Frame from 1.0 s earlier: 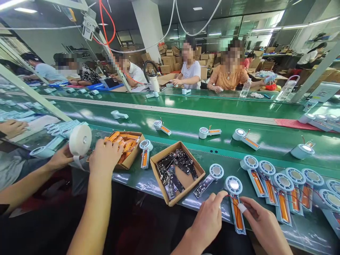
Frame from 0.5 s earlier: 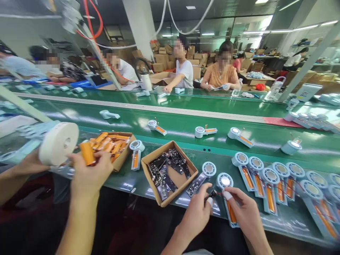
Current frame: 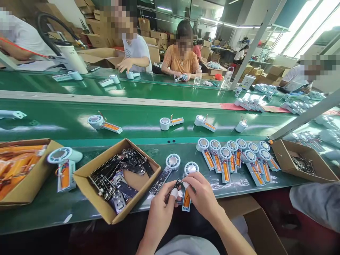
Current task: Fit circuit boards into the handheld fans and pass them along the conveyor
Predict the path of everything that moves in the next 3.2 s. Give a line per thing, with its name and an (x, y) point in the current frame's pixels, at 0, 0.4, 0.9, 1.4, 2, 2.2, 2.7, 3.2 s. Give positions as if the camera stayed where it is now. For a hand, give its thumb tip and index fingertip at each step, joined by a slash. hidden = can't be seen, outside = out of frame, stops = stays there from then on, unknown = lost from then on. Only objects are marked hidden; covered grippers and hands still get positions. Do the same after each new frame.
light blue handheld fan: (190, 180) (190, 180) (190, 180) (190, 180) (189, 183) (183, 180) stops
black circuit board: (178, 186) (178, 186) (180, 186) (190, 206) (210, 200) (202, 186) (196, 179) (188, 200)
left hand: (175, 191)/(178, 183) (175, 193)/(179, 183) (177, 190)/(183, 182) (181, 196)/(188, 184) (191, 186)/(192, 181) (188, 184)/(186, 176) (183, 182)/(182, 176) (181, 179)/(181, 173)
right hand: (189, 182)/(180, 183) (186, 182)/(179, 184) (186, 182)/(179, 182) (191, 185)/(188, 184) (196, 189)/(194, 186) (197, 183)/(196, 176) (191, 182)/(193, 172) (182, 206)/(188, 207)

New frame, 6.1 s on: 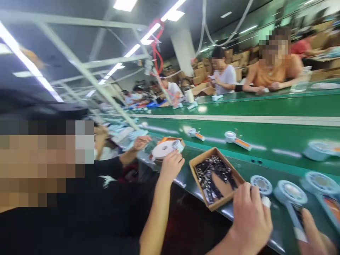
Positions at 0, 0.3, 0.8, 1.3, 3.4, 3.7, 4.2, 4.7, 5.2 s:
light blue handheld fan: (280, 193) (279, 187) (277, 180) (274, 172) (337, 147) stops
light blue handheld fan with circuit board: (260, 187) (260, 187) (260, 183) (261, 181) (324, 150) stops
black circuit board: (286, 211) (283, 202) (279, 190) (277, 182) outside stops
light blue handheld fan: (194, 133) (194, 133) (194, 133) (194, 133) (259, 170) (276, 199) (274, 197) (271, 214) (272, 216)
light blue handheld fan: (236, 140) (236, 140) (236, 140) (236, 140) (279, 170) (300, 201) stops
black circuit board: hidden hidden hidden hidden hidden hidden (217, 168) (272, 234) (243, 210)
left hand: (207, 178)/(209, 172) (178, 163)/(181, 157) (264, 199)/(272, 203) (252, 201)/(260, 201) (223, 184)/(219, 173) (215, 162)/(210, 156) (221, 172)/(218, 169) (280, 241)/(282, 232) (253, 209)/(249, 210)

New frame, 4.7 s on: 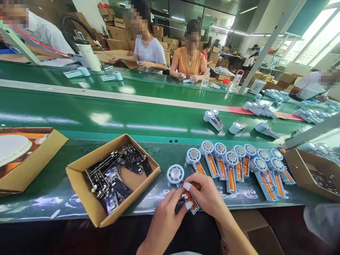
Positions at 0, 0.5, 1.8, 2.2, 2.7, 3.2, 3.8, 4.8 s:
light blue handheld fan: (180, 183) (182, 183) (179, 188) (183, 187) (179, 190) stops
black circuit board: (181, 199) (157, 193) (166, 192) (169, 191) (161, 189) (162, 194) (166, 202) (169, 193)
left hand: (185, 201)/(187, 193) (166, 186)/(165, 188) (180, 187)/(180, 196) (185, 189)/(183, 202) (176, 190)/(175, 193) (173, 191)/(169, 187) (176, 196)/(177, 197) (169, 199)/(173, 201)
right hand: (184, 186)/(183, 189) (200, 183)/(191, 176) (183, 186)/(184, 190) (180, 188)/(179, 192) (194, 193)/(184, 188) (184, 195)/(171, 195) (182, 190)/(176, 194) (179, 193)/(176, 201)

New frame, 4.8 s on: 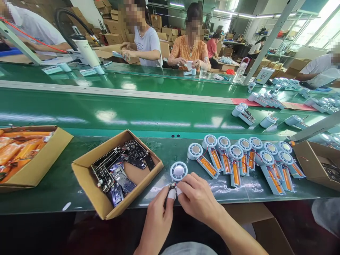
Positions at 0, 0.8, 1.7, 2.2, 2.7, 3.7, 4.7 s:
black circuit board: (172, 188) (175, 189) (176, 192) (176, 191) (172, 190) (173, 189) (166, 198)
left hand: (173, 193)/(176, 194) (168, 196)/(178, 190) (170, 196)/(180, 196) (169, 194)/(178, 199) (167, 195)/(174, 187) (168, 196)/(175, 193) (171, 195)/(174, 187)
right hand: (183, 187)/(179, 195) (183, 188)/(179, 193) (181, 191)/(178, 193) (180, 188)/(178, 193) (200, 184)/(192, 181) (182, 189)/(172, 191) (183, 185)/(176, 187)

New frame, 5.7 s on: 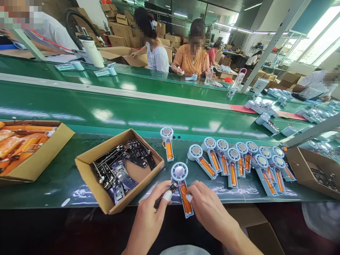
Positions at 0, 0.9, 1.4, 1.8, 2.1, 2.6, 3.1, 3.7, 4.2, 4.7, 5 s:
light blue handheld fan: (182, 186) (182, 186) (182, 186) (182, 186) (182, 186) (181, 194) (178, 186) (173, 183) (179, 188) (181, 184) (179, 187)
black circuit board: (165, 196) (167, 201) (172, 200) (174, 194) (178, 194) (196, 220) (195, 206) (185, 200) (185, 195) (192, 201) (193, 204)
left hand: (167, 193)/(171, 184) (170, 199)/(171, 189) (172, 204)/(176, 193) (169, 199)/(178, 191) (174, 204)/(181, 188) (186, 197)/(188, 194) (184, 197)/(177, 182) (176, 187)/(172, 181) (178, 194)/(179, 181) (178, 188)/(180, 181) (179, 187)/(179, 178)
right hand: (194, 196)/(188, 201) (179, 189)/(176, 188) (183, 191)/(175, 192) (179, 190)/(173, 191) (182, 187)/(175, 189) (182, 212)/(181, 206) (191, 187)/(189, 184) (191, 200)/(191, 204) (185, 192)/(191, 215) (190, 206)/(188, 190) (194, 214)/(192, 196)

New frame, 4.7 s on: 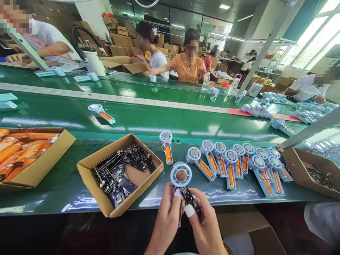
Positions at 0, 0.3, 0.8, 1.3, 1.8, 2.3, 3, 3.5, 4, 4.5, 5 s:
light blue handheld fan: (180, 186) (178, 189) (177, 182) (189, 175) (188, 156) stops
black circuit board: (191, 201) (192, 205) (184, 194) (191, 186) (192, 165) stops
light blue handheld fan: (167, 146) (167, 146) (167, 146) (167, 146) (166, 144) (172, 162) (178, 177) (179, 178) (179, 175) (176, 188) (175, 188)
black circuit board: hidden hidden hidden hidden hidden hidden (116, 154) (169, 191) (164, 189) (161, 190) (157, 200)
left hand: (177, 190)/(179, 183) (178, 188)/(178, 180) (175, 187)/(175, 179) (182, 183)/(187, 183) (169, 161)/(171, 154) (137, 164)/(144, 160) (125, 149)/(131, 144) (176, 189)/(175, 181) (177, 185)/(175, 190) (172, 185)/(167, 199) (159, 189)/(163, 192)
right hand: (188, 206)/(186, 191) (193, 215)/(190, 197) (189, 205)/(188, 181) (193, 200)/(197, 179) (195, 173)/(191, 158) (174, 177)/(172, 174) (196, 185)/(187, 182) (185, 178)/(177, 178) (181, 198)/(167, 188) (179, 190)/(170, 188) (178, 188)/(171, 186)

